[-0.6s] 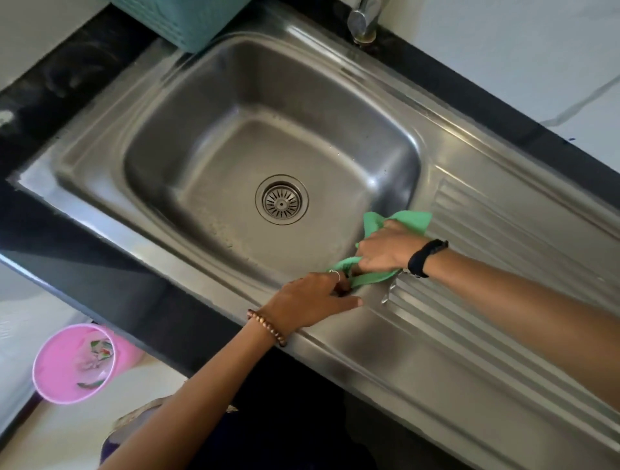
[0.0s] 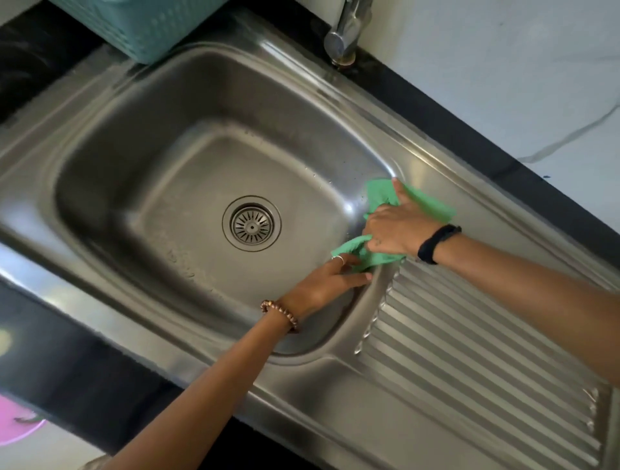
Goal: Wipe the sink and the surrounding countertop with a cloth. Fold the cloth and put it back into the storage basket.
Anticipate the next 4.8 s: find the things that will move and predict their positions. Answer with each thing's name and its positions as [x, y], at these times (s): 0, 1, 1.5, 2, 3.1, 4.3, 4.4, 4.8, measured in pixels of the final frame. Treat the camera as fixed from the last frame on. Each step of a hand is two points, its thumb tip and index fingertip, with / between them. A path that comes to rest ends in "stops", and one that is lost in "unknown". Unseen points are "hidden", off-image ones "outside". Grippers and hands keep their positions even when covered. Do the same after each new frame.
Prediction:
green cleaning cloth: [389, 225] [333, 154] [325, 171] [318, 187] [173, 180] [177, 102] [151, 53] [175, 140]
left hand: [369, 277]/[366, 262] [347, 223]/[336, 213] [204, 157]/[169, 103] [213, 181]/[195, 144] [93, 21]/[152, 90] [87, 33]/outside outside [94, 1]/[114, 22]
right hand: [367, 239]/[386, 247] [340, 174]/[315, 163] unknown

